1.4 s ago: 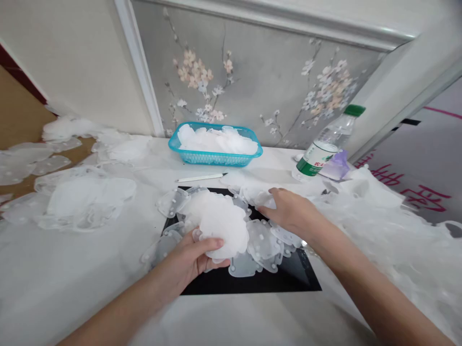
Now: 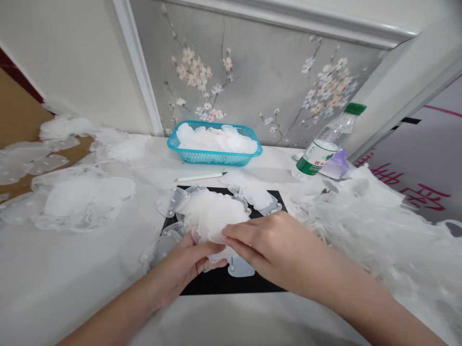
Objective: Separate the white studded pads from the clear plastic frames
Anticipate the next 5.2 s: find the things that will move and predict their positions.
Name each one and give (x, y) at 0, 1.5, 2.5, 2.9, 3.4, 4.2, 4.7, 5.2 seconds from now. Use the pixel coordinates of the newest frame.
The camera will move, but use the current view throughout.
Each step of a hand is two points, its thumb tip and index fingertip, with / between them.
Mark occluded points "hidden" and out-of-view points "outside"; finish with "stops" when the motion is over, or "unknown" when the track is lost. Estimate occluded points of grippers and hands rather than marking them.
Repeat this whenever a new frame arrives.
stack of white pads: (219, 223) (220, 227) (216, 224) (217, 228) (222, 232) stops
translucent white pad: (255, 194) (255, 190) (220, 225) (220, 233) (267, 198) (222, 235) stops
left hand: (227, 241)/(228, 226) (224, 238)/(218, 221) (226, 246)/(228, 227) (218, 241)/(224, 222) (216, 239)/(223, 226) (211, 266)/(222, 226) (207, 265)/(221, 233) (208, 265)/(221, 235)
right hand: (239, 243)/(241, 251) (268, 189)/(265, 184) (233, 249)/(226, 250) (236, 242)/(228, 246) (286, 175)/(283, 182) (246, 202)/(241, 198) (266, 211)/(269, 205) (275, 200)/(274, 203)

